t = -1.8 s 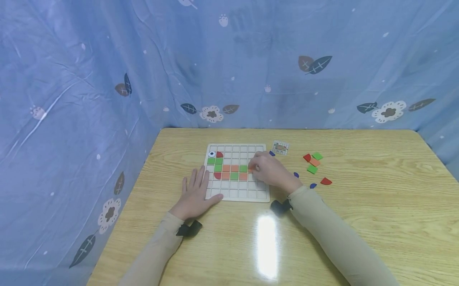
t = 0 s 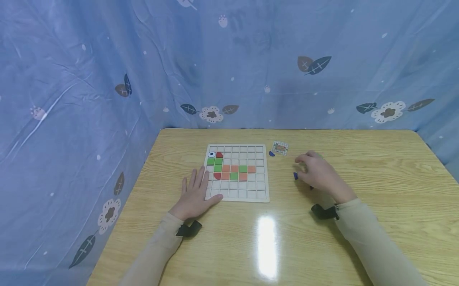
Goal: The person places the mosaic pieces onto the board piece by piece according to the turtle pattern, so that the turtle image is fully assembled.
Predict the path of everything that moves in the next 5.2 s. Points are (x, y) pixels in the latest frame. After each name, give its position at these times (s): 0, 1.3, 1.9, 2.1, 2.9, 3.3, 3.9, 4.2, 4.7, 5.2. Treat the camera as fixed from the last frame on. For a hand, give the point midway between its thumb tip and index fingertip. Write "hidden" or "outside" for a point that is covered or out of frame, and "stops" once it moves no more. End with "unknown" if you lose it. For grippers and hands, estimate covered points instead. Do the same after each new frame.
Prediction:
green square tile: hidden (310, 171) (290, 172) (283, 173) (255, 175) stops
right hand: (299, 168) (307, 175) (290, 174) (284, 176) (255, 179) (251, 178) (250, 179) (251, 180) (258, 176) (274, 166)

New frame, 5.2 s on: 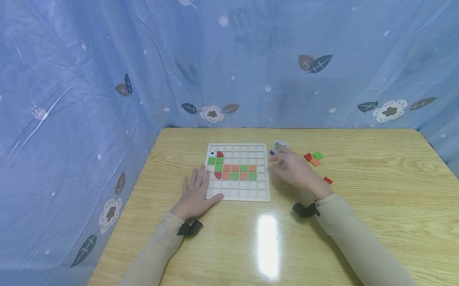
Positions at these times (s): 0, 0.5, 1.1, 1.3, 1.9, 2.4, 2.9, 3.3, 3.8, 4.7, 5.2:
green square tile: (318, 155) hidden hidden hidden (318, 155) (317, 157) (315, 157) (302, 158) (284, 162) (247, 160) (239, 158)
right hand: (275, 166) (291, 155) (313, 148) (317, 149) (319, 156) (316, 159) (312, 159) (301, 159) (284, 164) (245, 162) (236, 161)

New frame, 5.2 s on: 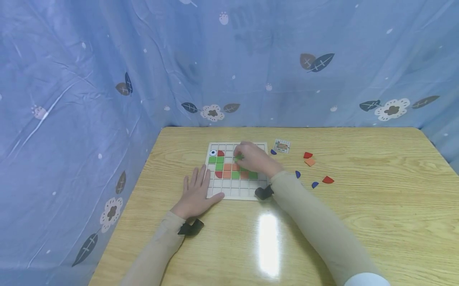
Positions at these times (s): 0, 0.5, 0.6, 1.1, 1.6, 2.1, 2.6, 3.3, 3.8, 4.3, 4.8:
right hand: (237, 160) (235, 162) (236, 163) (236, 161) (247, 159) (269, 160) (286, 162) (309, 163) (308, 165) (307, 167) (302, 167)

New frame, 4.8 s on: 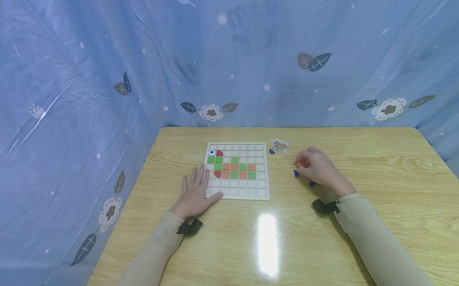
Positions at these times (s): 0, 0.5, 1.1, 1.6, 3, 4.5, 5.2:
orange square tile: (303, 163) (287, 161) (260, 161) (247, 157) (244, 159) stops
right hand: (300, 166) (284, 165) (256, 165) (244, 160) (243, 162) (297, 150) (305, 156)

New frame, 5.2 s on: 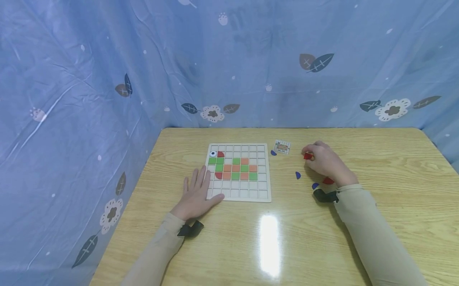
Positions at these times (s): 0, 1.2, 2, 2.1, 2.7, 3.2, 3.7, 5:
red quarter-circle tile: (308, 156) (301, 159) (299, 160) (298, 159) (274, 157) (243, 156) (229, 160) (228, 160)
right hand: (307, 157) (299, 161) (296, 166) (295, 166) (271, 161) (241, 161) (228, 164) (226, 163)

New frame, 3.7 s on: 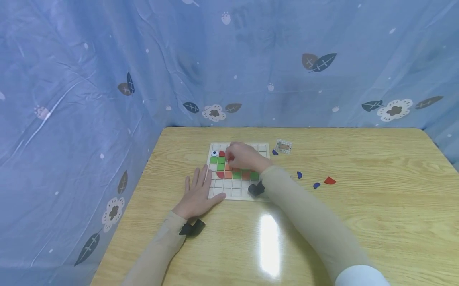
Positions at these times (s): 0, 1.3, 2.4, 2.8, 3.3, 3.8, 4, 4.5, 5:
right hand: (230, 163) (228, 163) (266, 170) (288, 171) (315, 173) (327, 180) stops

